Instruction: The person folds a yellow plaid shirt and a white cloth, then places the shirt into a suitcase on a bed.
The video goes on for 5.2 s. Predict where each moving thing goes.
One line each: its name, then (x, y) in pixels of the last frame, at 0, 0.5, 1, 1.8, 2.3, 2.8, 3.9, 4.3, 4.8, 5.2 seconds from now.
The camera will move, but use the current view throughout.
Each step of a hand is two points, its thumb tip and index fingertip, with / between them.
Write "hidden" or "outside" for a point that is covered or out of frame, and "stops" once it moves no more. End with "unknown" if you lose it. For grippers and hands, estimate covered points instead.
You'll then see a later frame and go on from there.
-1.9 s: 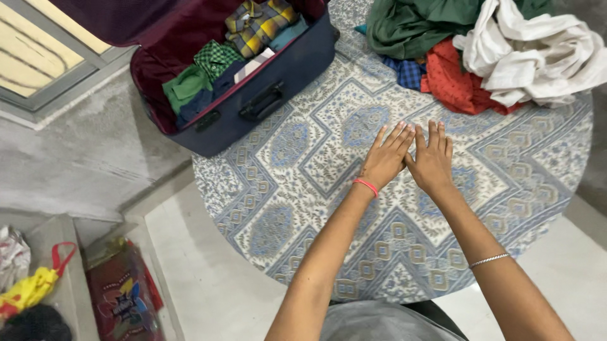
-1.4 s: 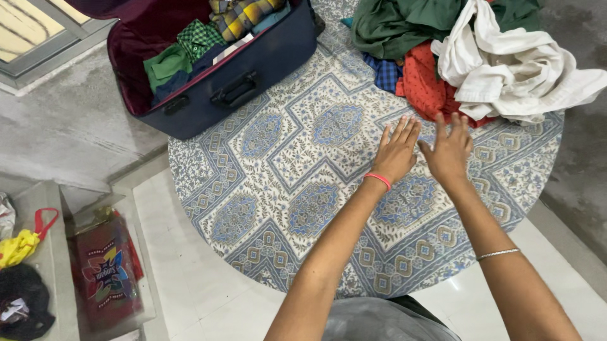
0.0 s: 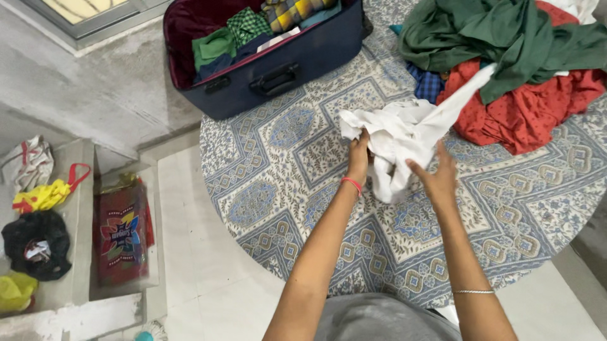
white long-sleeved shirt: (400, 142) (352, 177) (382, 163) (380, 171) (387, 162) (384, 168) (354, 158) (345, 164) (344, 165) (352, 167)
left hand: (365, 131)/(374, 138) (318, 152)/(332, 155) (317, 138)/(323, 138) (323, 152)/(319, 147) (321, 135)/(309, 118) (326, 149)/(324, 139) (261, 128)/(256, 128) (293, 134)/(298, 128) (292, 148)/(290, 143) (303, 157)/(309, 151)
right hand: (407, 162)/(439, 140) (396, 145)/(411, 132) (454, 132)/(459, 116) (407, 160)/(402, 151) (434, 131)/(433, 122) (432, 131)/(424, 128) (392, 120)/(401, 110) (324, 139)/(320, 132) (297, 152)/(292, 146) (300, 162)/(301, 156)

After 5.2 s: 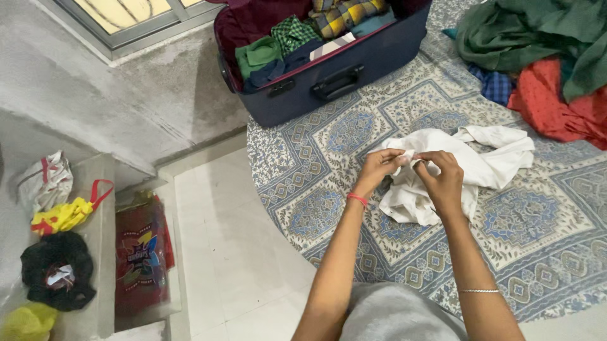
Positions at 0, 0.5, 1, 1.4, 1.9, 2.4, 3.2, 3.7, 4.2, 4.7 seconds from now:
white long-sleeved shirt: (444, 169) (443, 164) (444, 161) (443, 161) (445, 162) (444, 161) (433, 155) (436, 155) (441, 164) (439, 168)
left hand: (404, 160)/(405, 154) (407, 161)/(406, 166) (413, 172)/(409, 168) (410, 169)/(406, 169) (412, 171)/(410, 171) (415, 169)/(409, 166) (383, 122)/(375, 123) (372, 118)/(367, 124) (380, 126)/(375, 135) (353, 144)/(350, 141)
right hand: (417, 164)/(417, 158) (409, 168)/(412, 160) (419, 170)/(419, 165) (417, 176)/(418, 168) (419, 177)/(419, 174) (419, 172)/(425, 161) (374, 201)/(407, 168) (479, 150)/(474, 155) (439, 144)/(440, 134) (407, 180)/(407, 176)

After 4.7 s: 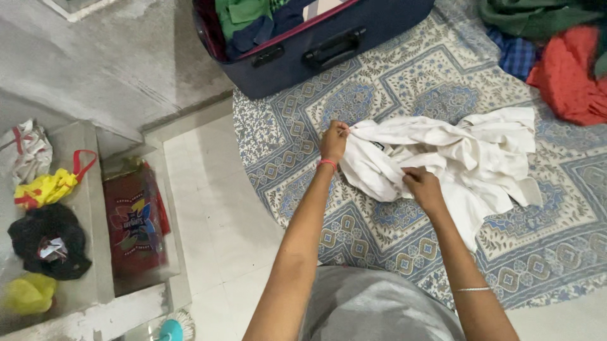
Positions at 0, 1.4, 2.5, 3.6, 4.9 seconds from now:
left hand: (349, 131)/(346, 127) (392, 165)/(393, 159) (395, 166)/(397, 149) (359, 110)/(369, 105) (404, 164)/(403, 160)
right hand: (406, 176)/(406, 170) (399, 162)/(402, 154) (401, 165)/(403, 159) (410, 183)/(409, 182) (411, 162)/(417, 157)

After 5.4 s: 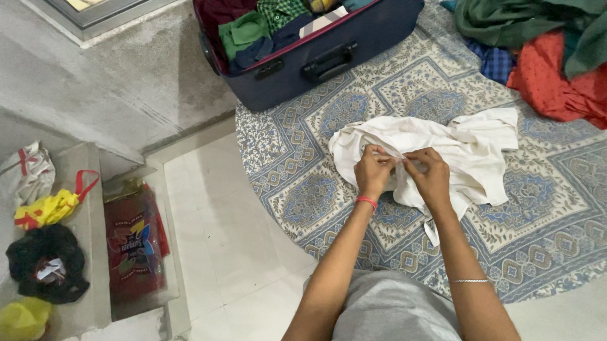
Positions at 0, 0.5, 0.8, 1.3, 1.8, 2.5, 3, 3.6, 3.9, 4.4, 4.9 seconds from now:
white long-sleeved shirt: (429, 159) (428, 160) (428, 159) (431, 158) (429, 151) (419, 155) (430, 146) stops
left hand: (395, 160)/(383, 152) (398, 160)/(386, 139) (402, 159)/(406, 140) (398, 151)/(404, 145) (376, 139)/(376, 120) (415, 197)/(412, 192) (429, 192)/(423, 189) (435, 185)/(429, 180) (439, 186)/(427, 164) (444, 184)/(447, 172) (448, 182)/(448, 174)
right hand: (404, 162)/(407, 155) (404, 162)/(410, 155) (408, 159)/(412, 153) (414, 155)/(416, 150) (415, 165)/(417, 156) (439, 196)/(444, 184) (448, 186)/(449, 180) (443, 189)/(443, 180) (445, 190)/(449, 179) (454, 184)/(457, 178) (456, 182)/(461, 182)

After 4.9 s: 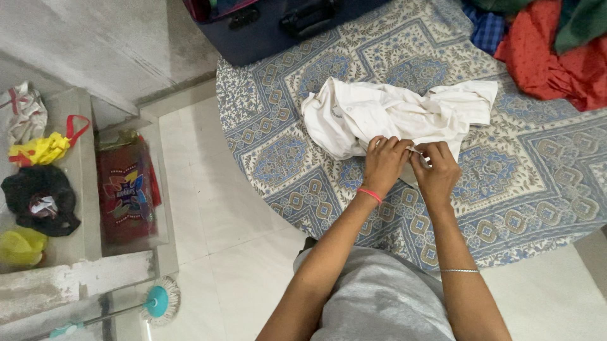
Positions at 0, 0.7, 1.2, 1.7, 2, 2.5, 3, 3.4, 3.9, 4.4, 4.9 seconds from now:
white long-sleeved shirt: (394, 118) (395, 112) (394, 143) (439, 22) (425, 70) (418, 101) (408, 103) (401, 116) (391, 132) (359, 113) (355, 115)
left hand: (408, 151)/(410, 143) (394, 138)/(401, 129) (373, 136)/(374, 108) (396, 7)/outside (343, 107)/(339, 90) (366, 130)/(369, 126) (339, 119)/(349, 120) (316, 152)/(315, 152) (342, 141)/(332, 142) (276, 146)/(269, 146) (353, 146)/(348, 134)
right hand: (415, 151)/(419, 151) (425, 151)/(446, 126) (417, 166)/(444, 137) (502, 29)/(519, 22) (497, 122)/(504, 101) (426, 93)/(449, 76) (361, 142)/(355, 137) (393, 129)/(391, 131) (370, 86)/(369, 73) (295, 90)/(285, 74) (440, 133)/(447, 133)

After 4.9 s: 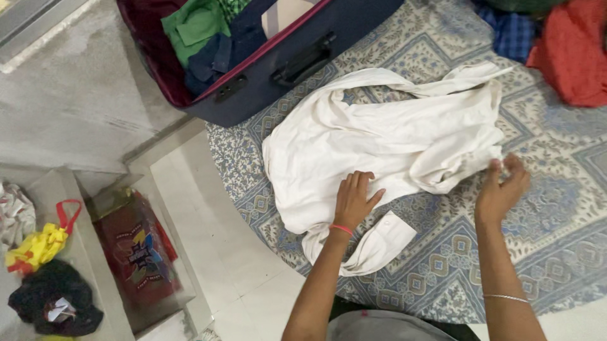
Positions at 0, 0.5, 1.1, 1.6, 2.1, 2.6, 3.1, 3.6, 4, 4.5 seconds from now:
white long-sleeved shirt: (375, 150) (390, 141) (390, 162) (386, 164) (394, 147) (388, 141) (391, 144) (390, 144) (388, 140) (403, 138)
left hand: (382, 191)/(372, 176) (352, 204)/(369, 185) (367, 214)/(362, 197) (366, 121)/(370, 110) (335, 78)/(339, 68) (447, 138)/(443, 126) (448, 141)/(442, 132) (428, 142)/(427, 141) (446, 156)/(435, 157) (457, 157)/(448, 154)
right hand: (492, 160)/(499, 156) (500, 177)/(499, 168) (530, 178)/(530, 168) (479, 112)/(488, 112) (485, 58)/(490, 47) (488, 148)/(492, 138) (494, 124)/(508, 102) (520, 129)/(522, 126) (463, 162)/(471, 160) (556, 144)/(573, 137)

